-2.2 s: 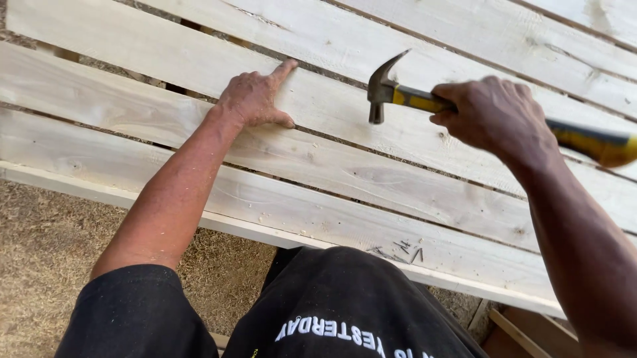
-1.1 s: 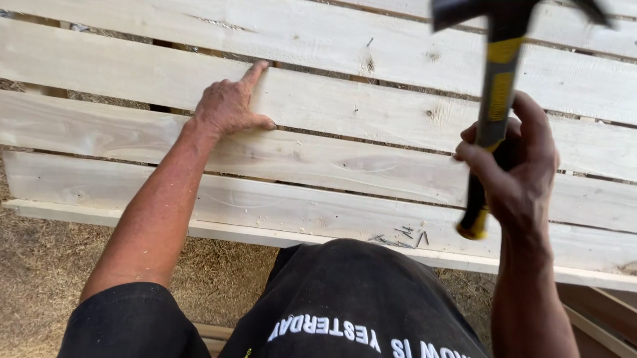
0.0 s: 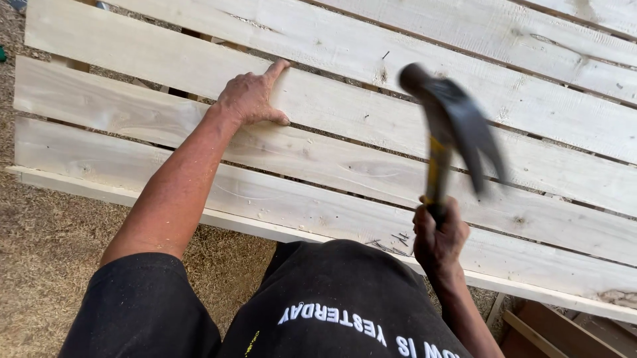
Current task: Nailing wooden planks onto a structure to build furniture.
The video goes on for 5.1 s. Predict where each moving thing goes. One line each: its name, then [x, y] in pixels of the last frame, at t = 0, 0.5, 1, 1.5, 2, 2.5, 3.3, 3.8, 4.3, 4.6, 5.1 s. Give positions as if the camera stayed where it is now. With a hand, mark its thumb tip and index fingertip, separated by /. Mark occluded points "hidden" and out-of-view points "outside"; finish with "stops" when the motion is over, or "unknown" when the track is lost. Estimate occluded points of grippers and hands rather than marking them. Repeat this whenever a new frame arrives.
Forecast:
yellow and black claw hammer: [439, 159] [486, 179] [408, 166] [482, 205] [539, 188] [516, 48] [440, 126] [416, 124] [411, 126] [444, 113] [428, 168]
left hand: [286, 129]/[285, 64] [289, 131]/[292, 68] [286, 119]/[288, 54] [294, 109]/[285, 59] [322, 80]/[317, 3] [326, 93]/[322, 26] [308, 92]/[302, 30] [304, 87]/[300, 22] [303, 83]/[302, 16] [300, 80]/[297, 13] [299, 41]/outside
right hand: [423, 205]/[422, 206] [430, 209]/[426, 204] [413, 194]/[428, 203] [464, 236]/[460, 243] [521, 200]/[528, 190] [526, 56]/[527, 48] [441, 174]/[431, 177] [441, 158]/[424, 173] [422, 157]/[415, 177] [429, 152]/[416, 169] [423, 193]/[427, 197]

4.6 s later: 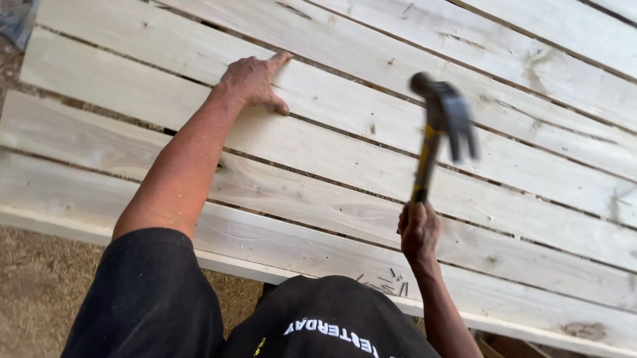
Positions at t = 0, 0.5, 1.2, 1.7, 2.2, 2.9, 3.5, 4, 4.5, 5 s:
yellow and black claw hammer: [428, 159] [416, 207] [475, 102] [458, 145] [443, 149] [401, 258] [309, 275] [233, 277] [143, 279] [32, 281]
left hand: [286, 118]/[285, 53] [286, 81]/[282, 18] [296, 96]/[293, 37] [296, 85]/[284, 36] [291, 69]/[271, 25] [241, 277]/[246, 268] outside outside outside outside
right hand: [413, 198]/[400, 211] [407, 234]/[410, 237] [475, 114]/[477, 109] [451, 157]/[445, 160] [422, 166]/[408, 168] [359, 271]/[364, 264] [301, 283]/[309, 275] unknown

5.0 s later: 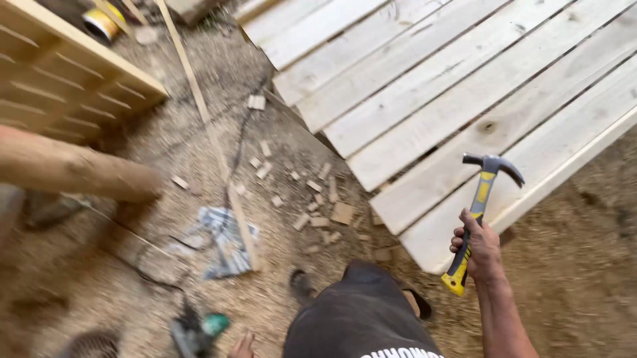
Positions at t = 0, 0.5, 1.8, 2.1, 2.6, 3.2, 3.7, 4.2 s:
yellow and black claw hammer: [478, 211] [466, 210] [424, 123] [424, 123] [438, 177] [408, 72] outside outside
left hand: [253, 322]/[260, 330] [268, 177]/[271, 182] [293, 53]/[297, 74] [289, 44]/[292, 52] [289, 50]/[290, 65] [285, 41]/[282, 58] [284, 46]/[275, 64] [281, 46]/[274, 65]
right hand: [468, 212]/[462, 219] [457, 216]/[454, 227] [351, 125]/[365, 137] [399, 154]/[411, 174] [419, 201]/[427, 223] [406, 117]/[397, 127] [357, 27]/[362, 35] [369, 12]/[375, 18]

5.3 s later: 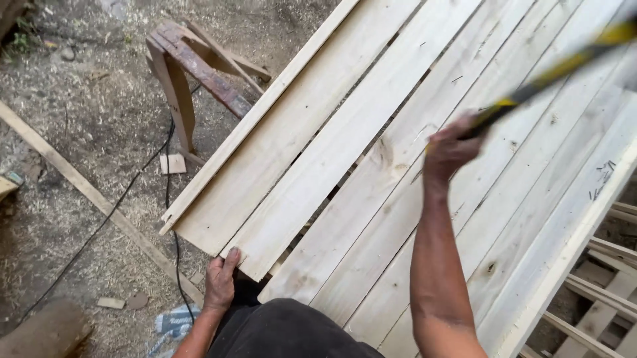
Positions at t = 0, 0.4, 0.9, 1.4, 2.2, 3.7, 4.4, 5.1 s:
yellow and black claw hammer: [538, 85] [424, 47] [399, 123] [420, 245] [411, 223] [437, 193] [542, 112] [448, 113]
left hand: [236, 248]/[240, 268] [227, 252]/[228, 273] [262, 267]/[256, 268] [270, 281]/[265, 286] [278, 281]/[267, 275] [276, 279]/[269, 283] [275, 281]/[268, 275] [276, 281]/[271, 279]
right hand: [458, 116]/[456, 118] [398, 93]/[401, 102] [371, 150]/[372, 166] [388, 274]/[386, 283] [374, 252]/[375, 258] [408, 216]/[397, 223] [483, 126]/[477, 125] [429, 132]/[428, 146]

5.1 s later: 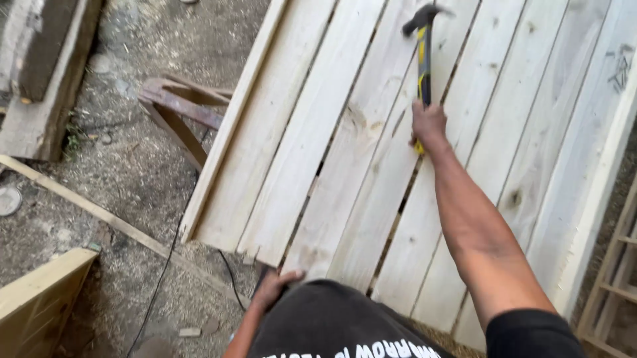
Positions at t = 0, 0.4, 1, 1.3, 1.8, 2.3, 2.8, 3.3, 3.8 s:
yellow and black claw hammer: [424, 72] [386, 31] [403, 132] [407, 200] [488, 239] [472, 189] [491, 132] [488, 97] [542, 20]
pale wooden plank with dark streak: [410, 114] [410, 114] [410, 114] [431, 155] [423, 146] [414, 120] [417, 103] [405, 108] [405, 108]
left hand: [299, 280]/[299, 278] [284, 282]/[286, 277] [320, 300]/[312, 289] [337, 288]/[335, 279] [328, 275]/[333, 279] [302, 256]/[311, 255] [303, 264]/[314, 261] [302, 264]/[309, 259] [301, 270]/[308, 264]
right hand: [418, 96]/[422, 110] [378, 84]/[387, 89] [395, 162]/[404, 175] [402, 237]/[403, 247] [472, 279]/[470, 288] [461, 226]/[463, 235] [480, 171]/[470, 177] [478, 138]/[472, 148] [500, 60]/[495, 65]

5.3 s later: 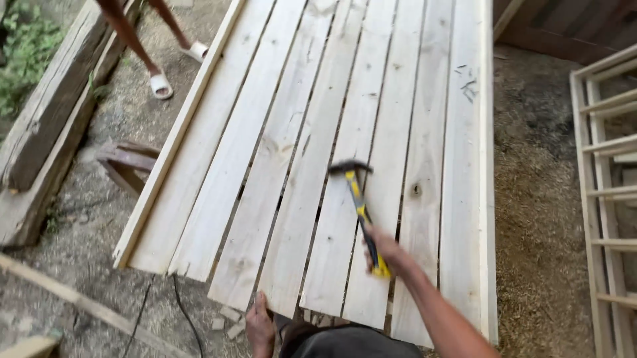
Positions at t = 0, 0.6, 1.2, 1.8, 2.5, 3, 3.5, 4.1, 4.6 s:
yellow and black claw hammer: [361, 211] [411, 284] outside outside outside outside outside [582, 163] [542, 169]
pale wooden plank with dark streak: [323, 114] [365, 173] stops
small metal nail: hidden hidden hidden hidden [544, 237] [518, 218] [494, 200] [491, 195] [500, 196]
left hand: [261, 301]/[261, 291] [326, 302]/[328, 287] [365, 337]/[376, 332] [472, 335]/[470, 346] [550, 242]/[544, 236] [541, 204]/[528, 198] [495, 197]/[487, 201] [496, 196]/[489, 199] [503, 195]/[497, 196]
right hand: [370, 225]/[367, 244] [400, 308]/[408, 312] outside outside unknown

